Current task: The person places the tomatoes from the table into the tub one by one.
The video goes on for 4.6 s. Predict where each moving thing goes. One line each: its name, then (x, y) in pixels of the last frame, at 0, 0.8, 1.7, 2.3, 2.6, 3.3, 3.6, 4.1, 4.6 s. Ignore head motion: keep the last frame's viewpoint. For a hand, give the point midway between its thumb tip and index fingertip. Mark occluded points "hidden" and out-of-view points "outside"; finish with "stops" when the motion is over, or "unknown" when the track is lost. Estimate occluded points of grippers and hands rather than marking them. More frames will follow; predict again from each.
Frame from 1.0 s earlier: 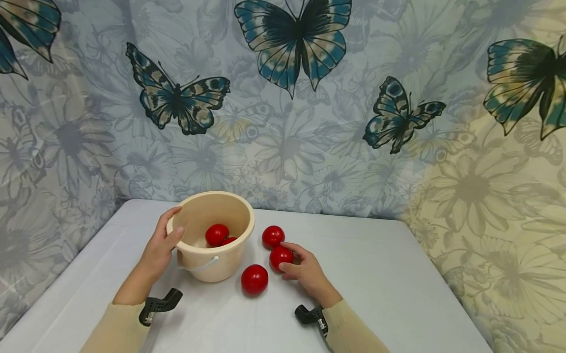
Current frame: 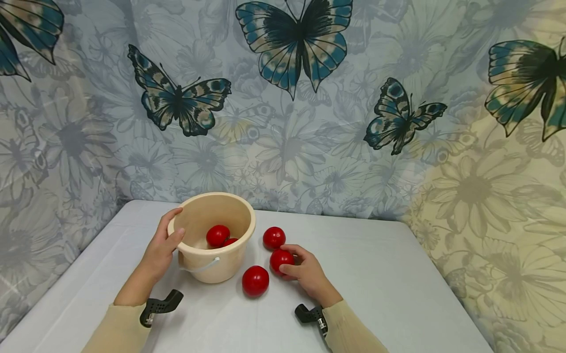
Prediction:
red tomato: (282, 262) (285, 261) (286, 259) (293, 253) (301, 239) (271, 212) (250, 201) (230, 197) (224, 198)
right hand: (287, 257) (292, 255) (294, 254) (306, 246) (315, 232) (284, 203) (261, 191) (238, 186) (228, 188)

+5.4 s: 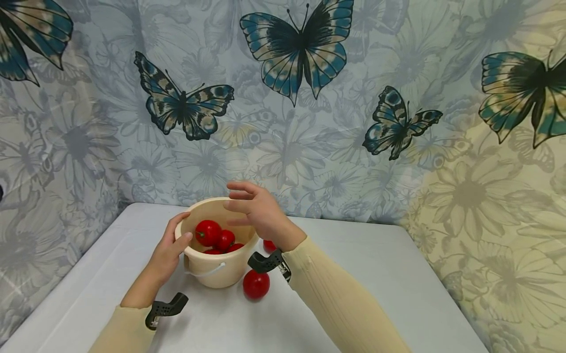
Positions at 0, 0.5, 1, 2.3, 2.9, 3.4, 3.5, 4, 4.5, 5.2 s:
right hand: (231, 194) (237, 197) (267, 200) (316, 266) (297, 276) (274, 277) (270, 277) (262, 278) (261, 278) (271, 270)

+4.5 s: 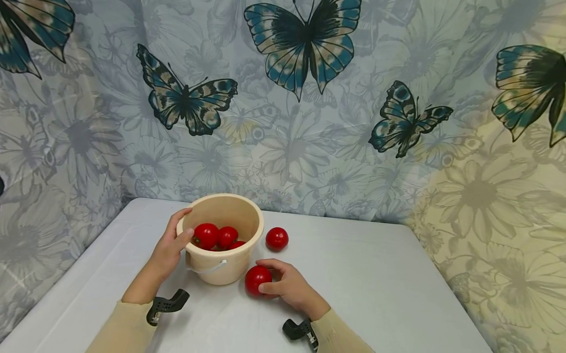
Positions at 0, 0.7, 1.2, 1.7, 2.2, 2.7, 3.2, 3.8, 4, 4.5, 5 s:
red tomato: (258, 280) (265, 276) (270, 272) (293, 242) (265, 210) (251, 200) (243, 215) (228, 220) stops
right hand: (263, 276) (274, 268) (281, 263) (304, 234) (275, 202) (256, 192) (258, 196) (266, 196) (272, 199) (297, 222) (355, 249)

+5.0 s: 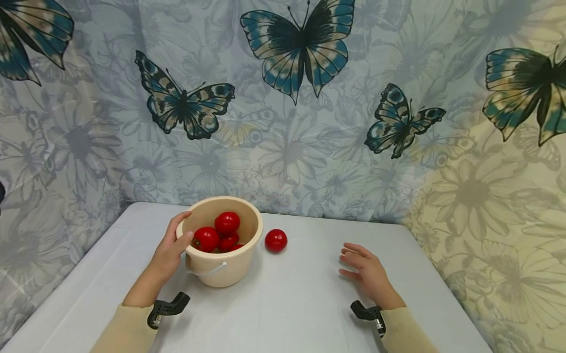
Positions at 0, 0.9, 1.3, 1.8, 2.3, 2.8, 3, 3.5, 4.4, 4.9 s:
right hand: (353, 249) (347, 252) (323, 249) (303, 244) (294, 239) (286, 235) (284, 235) (276, 234) (279, 235) (283, 236)

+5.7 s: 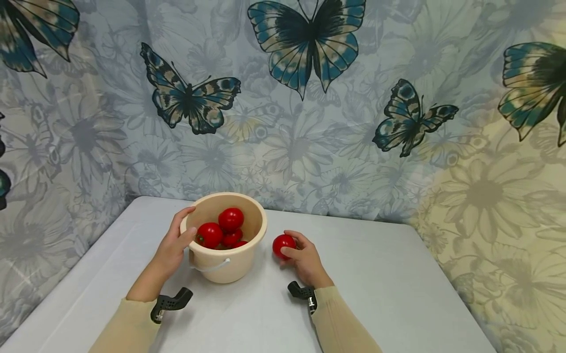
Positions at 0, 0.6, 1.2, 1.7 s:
red tomato: (284, 247) (306, 241) (284, 200) (261, 197)
right hand: (290, 241) (311, 233) (289, 191) (263, 189)

